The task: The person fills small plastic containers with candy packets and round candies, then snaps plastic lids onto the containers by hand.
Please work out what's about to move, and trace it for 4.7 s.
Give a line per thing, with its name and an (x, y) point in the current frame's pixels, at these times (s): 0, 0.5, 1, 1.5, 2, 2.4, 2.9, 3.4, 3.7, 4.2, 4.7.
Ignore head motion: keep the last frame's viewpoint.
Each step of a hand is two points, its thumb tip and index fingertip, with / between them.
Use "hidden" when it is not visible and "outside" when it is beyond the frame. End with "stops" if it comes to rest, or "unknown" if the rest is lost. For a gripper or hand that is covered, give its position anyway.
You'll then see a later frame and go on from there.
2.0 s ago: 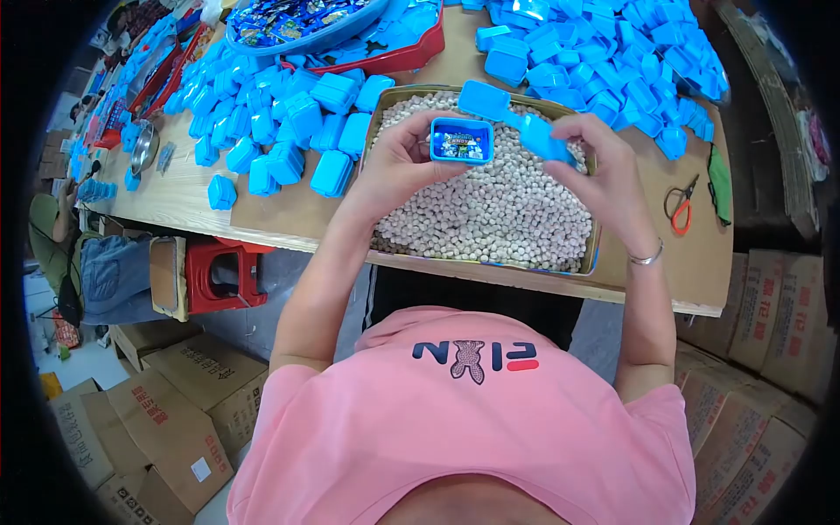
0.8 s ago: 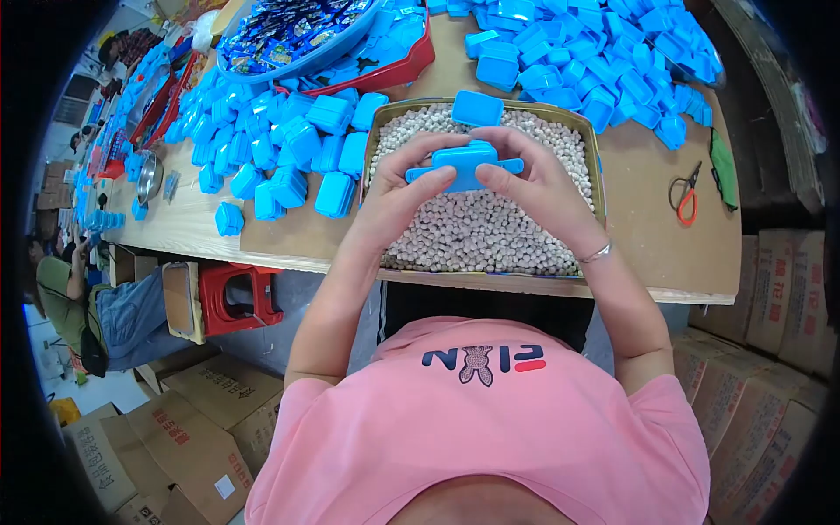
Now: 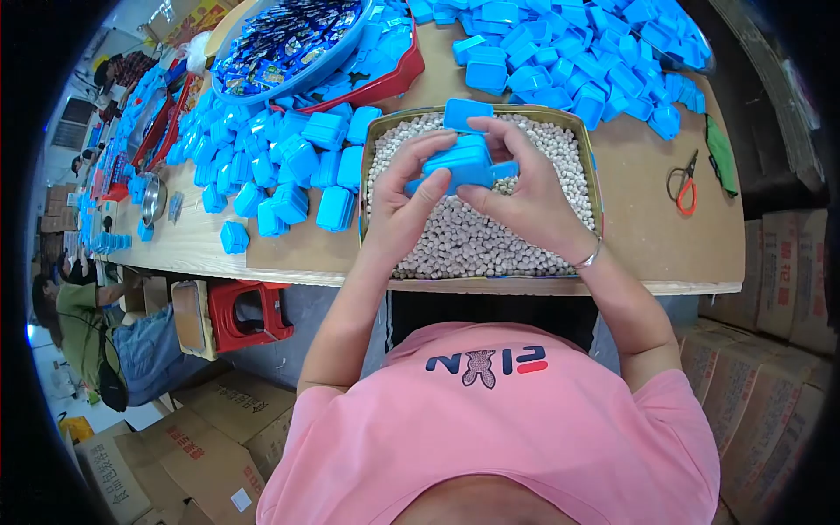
filled blue plastic container: (457, 160) (460, 179) (454, 167) (449, 202) (448, 213) (284, 189) (215, 230) stops
blue lid with tabs: (462, 177) (465, 188) (456, 189) (456, 209) (448, 227) (285, 199) hidden hidden hidden hidden hidden
shallow blue plastic insert: (467, 114) (467, 114) (467, 114) (467, 114) (467, 114) (467, 114) (492, 131) (506, 201) (521, 207) stops
stack of blue plastic inserts: (487, 70) (487, 70) (487, 70) (487, 70) (487, 70) (487, 70) (487, 70) (487, 70) (488, 69) (556, 159) (556, 159)
small blue plastic tray: hidden hidden hidden hidden hidden hidden hidden hidden hidden (494, 84) (454, 93)
left hand: (457, 185)/(453, 145) (488, 201)/(475, 156) (469, 199)/(442, 146) (464, 215)/(462, 165) (469, 217)/(460, 176) (293, 189)/(266, 166) (194, 220)/(196, 224) (422, 159)/(417, 137) (476, 69)/(476, 52) (475, 89)/(492, 62) (450, 94)/(446, 76)
right hand: (465, 196)/(464, 130) (467, 208)/(474, 147) (469, 210)/(479, 138) (492, 200)/(476, 190) (486, 209)/(484, 201) (467, 148)/(460, 113) (505, 141)/(488, 125) (515, 211)/(505, 181) (529, 201)/(529, 174) (556, 109)/(551, 100) (678, 126)/(684, 118)

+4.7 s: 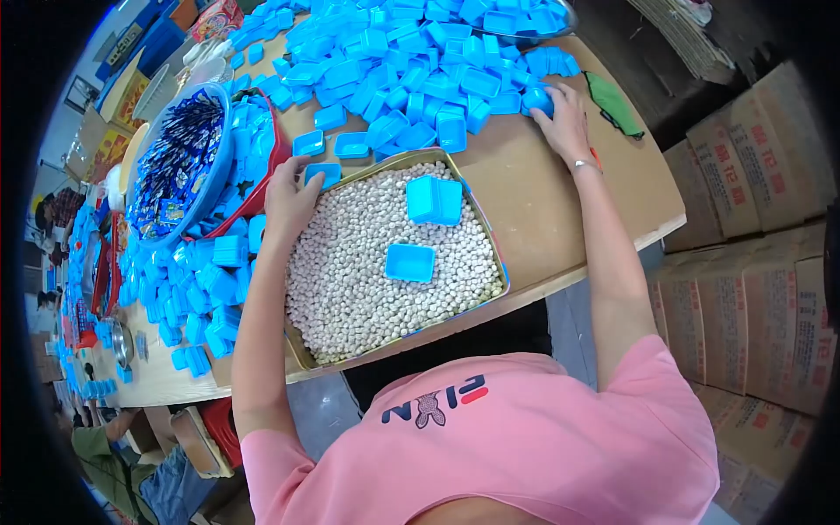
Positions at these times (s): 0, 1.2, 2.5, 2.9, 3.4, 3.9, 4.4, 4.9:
shallow blue plastic insert: (409, 262) (409, 262) (376, 271) (371, 276) (333, 267) (320, 253) (315, 253) (285, 250)
blue plastic container: (537, 101) (321, 305) (350, 290) (357, 288) (318, 280) (308, 262) (301, 260) (280, 258)
left hand: (318, 178)/(310, 161) (336, 322)/(317, 290) (368, 310)/(350, 272) (376, 307)/(359, 266) (329, 286)/(327, 261) (304, 269)/(302, 245) (298, 266)/(296, 238) (277, 265)/(268, 240)
right hand: (550, 102)/(553, 91) (342, 285)/(326, 272) (392, 294)/(351, 260) (382, 296)/(340, 274) (341, 289)/(303, 270) (210, 148)/(211, 138) (213, 130)/(217, 124) (379, 220)/(377, 216)

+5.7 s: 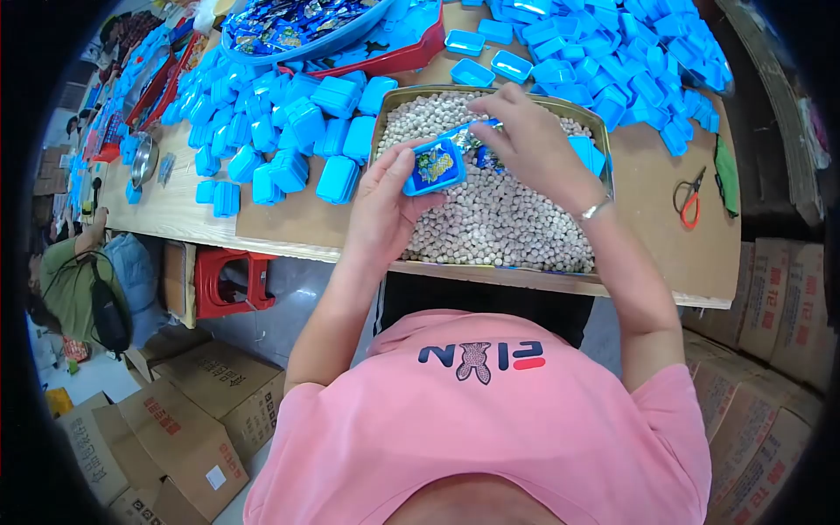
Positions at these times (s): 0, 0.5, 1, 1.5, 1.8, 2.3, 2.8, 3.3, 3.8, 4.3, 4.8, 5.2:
blue plastic container: (433, 169) (438, 177) (431, 165) (432, 173) (434, 174) (436, 169) (461, 174) (473, 181) (486, 162) (482, 160) (470, 168) (479, 167)
blue candy packet: (472, 127) (468, 160) (436, 163) (432, 169) (436, 169) (439, 165) hidden hidden hidden hidden hidden hidden
blue lid with tabs: hidden hidden hidden hidden (428, 3) (481, 130) (468, 167) (475, 176) (488, 180) (489, 179) (466, 182) (478, 191)
left hand: (416, 156)/(430, 142) (431, 168)/(432, 144) (433, 163)/(430, 139) (447, 177)/(439, 149) (443, 178)/(439, 150) (442, 173)/(436, 143) (467, 202)/(459, 146) (480, 204)/(482, 153) (486, 182)/(487, 147) (492, 184)/(483, 137) (499, 184)/(488, 137) (481, 207)/(442, 133)
right hand: (480, 132)/(478, 120) (487, 155)/(488, 142) (481, 75)/(485, 71) (428, 10)/(429, 5) (436, 7)/(434, 3) (515, 144)/(513, 135) (505, 175)/(496, 150) (509, 196)/(494, 174) (508, 180)/(503, 139) (492, 196)/(496, 133) (480, 200)/(499, 160) (490, 212)/(517, 160)

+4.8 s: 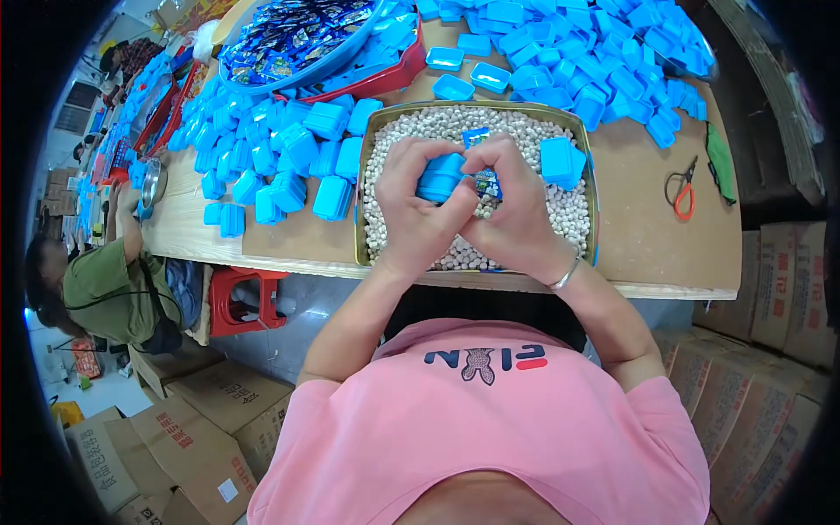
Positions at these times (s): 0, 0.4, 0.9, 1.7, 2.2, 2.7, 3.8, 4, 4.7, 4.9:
blue plastic container: (442, 177) (450, 175) (449, 214) (439, 207) (442, 234) (463, 211) (455, 209) (451, 215) (461, 232) (398, 217)
blue lid with tabs: (440, 190) (450, 198) (444, 229) (435, 223) (438, 252) (463, 222) (453, 223) (449, 229) (455, 245) (392, 230)
left hand: (473, 190)/(458, 147) (449, 211)/(412, 147) (467, 230)/(463, 181) (468, 234)/(453, 191) (466, 239)/(456, 203) (463, 233)/(480, 158) (477, 218)/(470, 176) (475, 231)/(461, 193) (477, 250)/(474, 205) (399, 214)/(381, 175)
right hand: (455, 207)/(466, 167) (464, 216)/(484, 165) (457, 234)/(468, 201) (479, 229)/(485, 211) (475, 229)/(474, 226) (477, 234)/(465, 194) (491, 217)/(484, 217) (485, 220)/(481, 224) (490, 244)/(494, 232) (571, 165)/(576, 154)

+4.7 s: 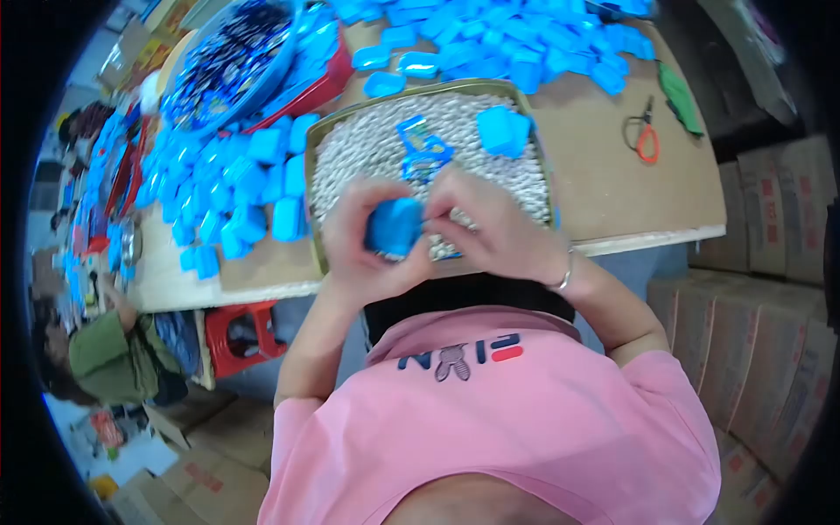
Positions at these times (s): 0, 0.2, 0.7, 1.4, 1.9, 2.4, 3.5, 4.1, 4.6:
blue plastic container: (395, 226) (331, 227) (254, 254) stops
blue candy packet: (423, 167) (423, 167) (423, 167) (423, 167) (423, 167) (423, 167) (423, 167) (423, 167) (418, 188)
blue lid with tabs: (392, 240) (329, 240) (255, 261) stops
blue plastic container: (608, 79) (608, 79) (587, 91) (420, 227) (412, 211) (383, 217) (403, 215) (388, 204) (384, 206)
shallow blue plastic insert: hidden hidden hidden (488, 131) (488, 131) (488, 131) (408, 209) (382, 202) (379, 203)
left hand: (420, 240)/(402, 196) (339, 222)/(314, 188) (238, 238)/(249, 251) (374, 243)/(368, 218) (366, 216)/(372, 190) (362, 211)/(377, 192) (406, 246)/(400, 189) (390, 229)/(378, 188) (371, 208)/(367, 187)
right hand: (433, 231)/(431, 218) (504, 131)/(507, 118) (590, 100)/(599, 106) (439, 227)/(422, 199) (431, 236)/(411, 195) (457, 224)/(452, 221) (433, 231)/(419, 225) (421, 220)/(404, 210) (442, 177)/(427, 162)

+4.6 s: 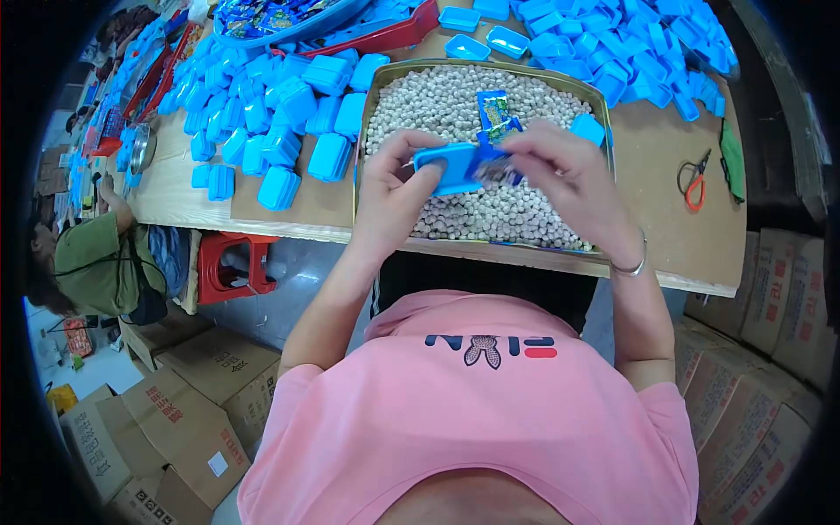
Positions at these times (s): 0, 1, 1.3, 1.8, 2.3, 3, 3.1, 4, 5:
blue candy packet: (493, 165) (436, 169) hidden hidden hidden hidden hidden hidden hidden
blue candy packet: (493, 109) (481, 108) (433, 158) (425, 161) (420, 155) hidden hidden hidden hidden
blue plastic container: (449, 172) (436, 171) (433, 165) (422, 165) (419, 161) (471, 159) (476, 158) (514, 127) (507, 133)
shallow blue plastic insert: (449, 168) (436, 168) (432, 162) (421, 161) (418, 158) hidden hidden hidden hidden
blue lid with tabs: hidden hidden hidden hidden (451, 105) (473, 153) (480, 153) (515, 149) (500, 157)
left hand: (438, 170)/(438, 147) (436, 169)/(433, 149) (410, 140)/(432, 135) (435, 170)/(421, 133) (430, 172)/(421, 133) (477, 192)/(472, 129) (483, 191)/(479, 128) (510, 171)/(510, 111) (522, 158)/(525, 99)
right hand: (524, 162)/(517, 143) (506, 114)/(506, 105) (453, 139)/(455, 132) (384, 10)/(387, 5) (477, 100)/(470, 94) (506, 177)/(493, 155) (508, 177)/(495, 155) (529, 161)/(525, 98) (517, 176)/(540, 108)

